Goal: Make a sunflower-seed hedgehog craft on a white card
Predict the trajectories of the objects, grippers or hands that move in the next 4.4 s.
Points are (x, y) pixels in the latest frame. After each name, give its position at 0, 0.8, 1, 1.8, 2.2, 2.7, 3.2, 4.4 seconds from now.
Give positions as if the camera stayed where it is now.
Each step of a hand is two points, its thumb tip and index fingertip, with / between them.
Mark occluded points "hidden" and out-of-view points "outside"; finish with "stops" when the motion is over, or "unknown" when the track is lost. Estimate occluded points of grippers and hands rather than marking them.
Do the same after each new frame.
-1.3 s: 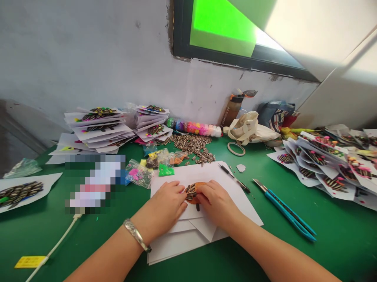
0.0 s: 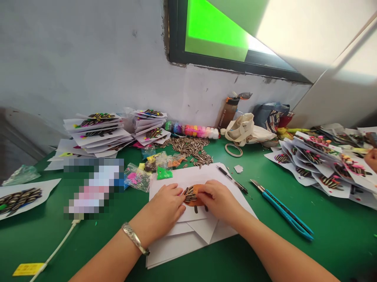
striped sunflower seed: hidden hidden (198, 159) (194, 198) (193, 199) (201, 184) (195, 193) (189, 194)
right hand: (202, 192)/(199, 199) (198, 163)/(196, 166) (204, 166)/(201, 168) (200, 198)/(192, 202) (201, 199)/(190, 202) (204, 184)/(202, 184) (202, 191)/(194, 192) (194, 196)/(191, 203)

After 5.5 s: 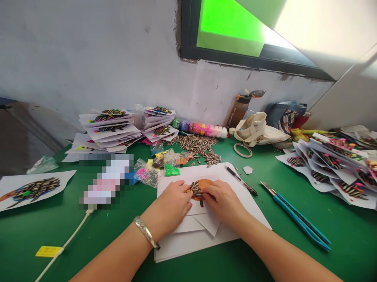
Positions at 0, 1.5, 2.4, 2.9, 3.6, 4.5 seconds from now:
left hand: (193, 201)/(194, 202) (190, 196)/(190, 199) (187, 192)/(190, 197) (187, 194)/(188, 196) (186, 195)/(186, 199) (187, 196)/(188, 200)
right hand: (206, 192)/(203, 197) (202, 187)/(191, 187) (202, 187)/(190, 182) (193, 191)/(188, 192) (192, 193)/(187, 192) (195, 185)/(191, 189)

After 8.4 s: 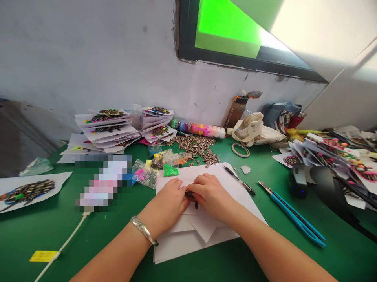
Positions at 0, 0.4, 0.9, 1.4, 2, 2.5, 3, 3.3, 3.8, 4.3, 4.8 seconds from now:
right hand: (193, 192)/(187, 193) (194, 190)/(188, 193) (192, 190)/(189, 192) (194, 192)/(191, 196) (196, 189)/(192, 197) (197, 186)/(195, 193) (195, 186)/(193, 193) (195, 185)/(193, 192) (196, 186)/(191, 188) (198, 187)/(193, 191) (195, 188)/(197, 196)

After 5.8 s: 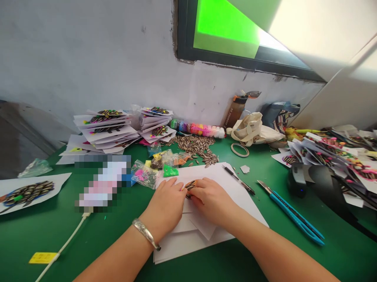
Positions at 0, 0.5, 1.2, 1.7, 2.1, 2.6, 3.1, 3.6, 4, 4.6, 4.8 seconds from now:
right hand: (193, 195)/(189, 198) (193, 193)/(191, 197) (198, 190)/(197, 195) (194, 191)/(193, 199) (193, 191)/(193, 200) (192, 191)/(192, 199) (193, 190)/(190, 195) (204, 181)/(201, 188) (204, 185)/(203, 195) (204, 183)/(199, 190) (203, 185)/(201, 193)

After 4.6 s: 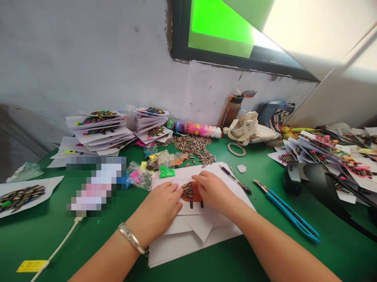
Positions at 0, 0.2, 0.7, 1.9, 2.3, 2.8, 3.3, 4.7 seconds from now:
striped sunflower seed: hidden hidden hidden hidden (199, 157) (195, 180) (191, 183) (191, 185)
right hand: (200, 184)/(195, 190) (199, 185)/(197, 194) (206, 180)/(197, 182) (195, 162)/(194, 165) (205, 162)/(202, 165) (202, 180)/(195, 181) (198, 182)/(191, 183) (196, 182)/(195, 188)

